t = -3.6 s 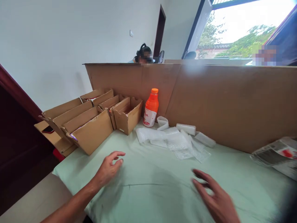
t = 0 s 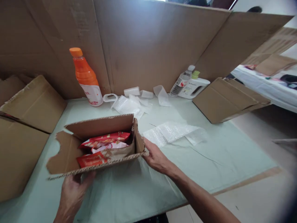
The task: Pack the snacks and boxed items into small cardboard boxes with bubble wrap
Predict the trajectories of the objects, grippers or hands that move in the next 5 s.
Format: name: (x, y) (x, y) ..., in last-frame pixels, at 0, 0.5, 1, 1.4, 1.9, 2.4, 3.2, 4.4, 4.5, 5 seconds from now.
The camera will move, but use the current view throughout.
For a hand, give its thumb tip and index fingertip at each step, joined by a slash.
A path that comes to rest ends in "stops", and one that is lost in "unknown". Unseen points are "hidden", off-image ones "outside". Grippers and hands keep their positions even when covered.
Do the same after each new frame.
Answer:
cardboard box of red and pink snack packets: (98, 147) (117, 134) (120, 134) (120, 134) (122, 136) (126, 129) stops
small bubble wrap strip: (171, 133) (176, 137) (142, 195) (138, 184) (129, 183) (129, 184) (129, 214) (126, 188) (126, 191) (123, 190)
left hand: (93, 169)/(86, 161) (107, 157)/(95, 147) (105, 187)/(98, 169) (101, 190)/(104, 182) (103, 156)/(97, 143) (88, 189)/(87, 187) outside/(110, 202) (120, 219)/(125, 204) (117, 212)/(123, 198) (109, 206)/(106, 185)
right hand: (138, 151)/(131, 139) (166, 146)/(161, 147) outside/(118, 199) (128, 187)/(123, 175) (144, 150)/(144, 136) (162, 169)/(161, 167) outside/(137, 216) (135, 210)/(129, 203) (134, 209)/(129, 200) (128, 195)/(125, 185)

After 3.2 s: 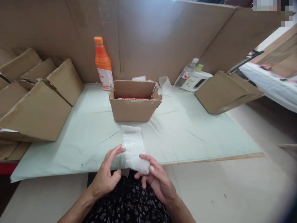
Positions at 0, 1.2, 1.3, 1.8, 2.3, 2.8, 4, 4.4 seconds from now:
cardboard box of red and pink snack packets: (135, 103) (135, 103) (135, 103) (135, 103) (135, 103) (138, 100) (138, 97) (136, 103)
small bubble wrap strip: (135, 149) (131, 144) (132, 145) (129, 146) (137, 147) (158, 87) (135, 101) (136, 98)
left hand: (117, 165)/(122, 145) (126, 160)/(130, 152) (124, 156)/(129, 149) (120, 149)/(117, 142) (129, 144)/(123, 132) (120, 107)/(125, 104) (119, 108)/(121, 97) (123, 107)/(119, 102)
right hand: (148, 165)/(139, 156) (137, 158)/(133, 154) (137, 156)/(133, 152) (133, 149)/(131, 144) (140, 147)/(140, 147) (160, 82)/(158, 80) (143, 96)/(139, 94) (154, 110)/(153, 105)

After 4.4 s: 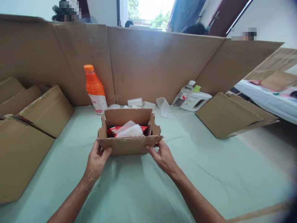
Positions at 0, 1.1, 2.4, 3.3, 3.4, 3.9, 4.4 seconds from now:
cardboard box of red and pink snack packets: (129, 134) (138, 165) (136, 162) (131, 163) (142, 164) outside outside
small bubble wrap strip: (129, 130) (132, 175) (143, 169) (143, 169) (143, 169) hidden hidden
left hand: (112, 145)/(108, 136) (110, 184)/(104, 163) (107, 184)/(93, 166) (107, 184)/(102, 172) (118, 182)/(112, 170) (259, 182)/(252, 165) (246, 167)/(238, 152)
right hand: (151, 148)/(150, 138) (143, 166)/(145, 168) (159, 158)/(152, 150) (163, 186)/(161, 167) (172, 187)/(170, 170) outside outside

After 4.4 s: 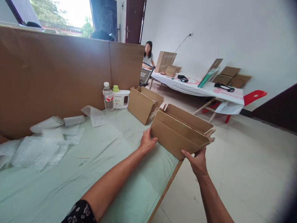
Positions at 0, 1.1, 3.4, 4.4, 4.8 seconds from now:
cardboard box of red and pink snack packets: (181, 132) hidden (165, 122) stops
rectangular bubble wrap sheet: hidden hidden (75, 150) hidden outside
left hand: (157, 138)/(152, 128) outside outside outside outside
right hand: (180, 148)/(195, 138) (92, 192)/(90, 181) (70, 144)/(78, 139) outside outside

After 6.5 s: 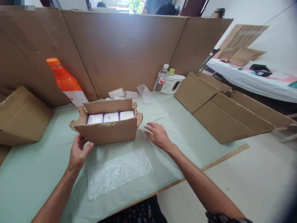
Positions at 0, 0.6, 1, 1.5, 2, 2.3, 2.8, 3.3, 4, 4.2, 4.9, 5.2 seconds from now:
cardboard box of purple and white packs: (109, 124) (113, 124) (113, 124) (113, 124) (113, 135) stops
rectangular bubble wrap sheet: (119, 173) (119, 183) (115, 191) (120, 167) (121, 170) (123, 172) (119, 176) (116, 175) (111, 194) (98, 122) (113, 128) (108, 129)
left hand: (93, 141)/(87, 132) (93, 195)/(85, 175) (86, 193)/(87, 191) (96, 140)/(91, 132) (104, 178)/(105, 168) (95, 183)/(96, 172) (87, 182)/(87, 172) (98, 184)/(104, 177) (58, 214)/(53, 202) (37, 136)/(53, 126) (93, 117)/(84, 122) (78, 122)/(82, 118)
right hand: (149, 131)/(147, 128) (157, 166)/(149, 158) (140, 166)/(139, 162) (132, 136)/(133, 130) (136, 169)/(131, 161) (155, 160)/(153, 155) (142, 158)/(142, 156) (133, 174)/(128, 168) (160, 179)/(150, 168) (144, 120)/(138, 112) (137, 118)/(136, 122) (142, 115)/(139, 117)

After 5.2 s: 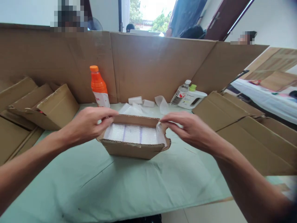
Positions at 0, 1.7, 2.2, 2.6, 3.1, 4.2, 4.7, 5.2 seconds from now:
cardboard box of purple and white packs: (134, 139) (213, 119) (208, 115) stops
cardboard box of two red snack bags: (50, 108) (50, 108) (50, 108) (50, 108) (50, 108) (103, 153) hidden hidden
rectangular bubble wrap sheet: (135, 134) (220, 118) hidden hidden hidden hidden hidden hidden
clear bubble wrap sheet: hidden (130, 115) (130, 115) (130, 115) (130, 115) (130, 115) (128, 109) (196, 138)
left hand: (111, 122)/(113, 119) (199, 127)/(193, 115) (187, 164)/(189, 153) (148, 186)/(150, 170) (73, 145)/(73, 134) (78, 171)/(75, 167) unknown
right hand: (166, 127)/(161, 129) (210, 137)/(223, 132) (204, 141)/(203, 138) (188, 151)/(186, 151) (152, 133)/(150, 135) (129, 152)/(122, 140) (133, 103)/(132, 103) (176, 153)/(173, 155)

